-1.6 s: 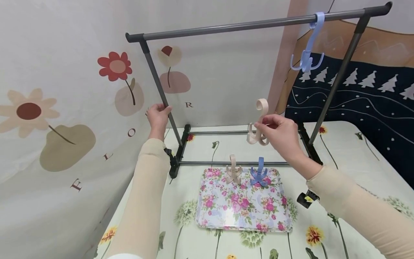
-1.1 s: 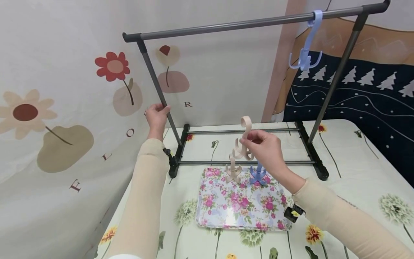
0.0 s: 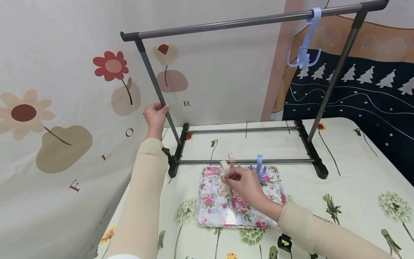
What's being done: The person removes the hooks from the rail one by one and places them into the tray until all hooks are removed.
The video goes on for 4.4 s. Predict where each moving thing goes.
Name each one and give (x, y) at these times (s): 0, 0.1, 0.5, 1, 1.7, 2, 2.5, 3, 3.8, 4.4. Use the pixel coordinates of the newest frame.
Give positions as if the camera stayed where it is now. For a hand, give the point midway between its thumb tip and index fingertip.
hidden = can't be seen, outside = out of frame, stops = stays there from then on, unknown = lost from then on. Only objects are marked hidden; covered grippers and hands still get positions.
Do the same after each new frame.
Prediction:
beige plastic multi-prong hook: (225, 179) (225, 182) (224, 187) (223, 193) stops
right hand: (218, 181) (218, 184) (217, 189) (216, 193) (217, 195) (220, 194) (227, 188) (240, 157) (270, 103) (294, 61)

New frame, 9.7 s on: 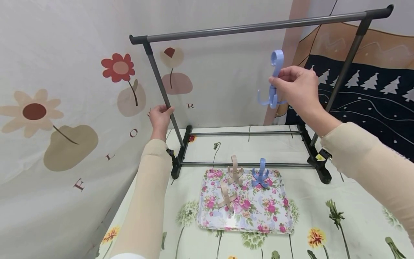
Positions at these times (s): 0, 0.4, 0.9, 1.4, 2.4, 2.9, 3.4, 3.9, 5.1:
blue plastic multi-prong hook: (274, 81) (270, 94) (268, 108) (262, 130) (261, 159) (259, 173) (258, 183) (257, 191) hidden
right hand: (268, 76) (266, 89) (263, 104) (257, 127) (255, 157) (253, 171) (253, 182) (252, 190) unknown

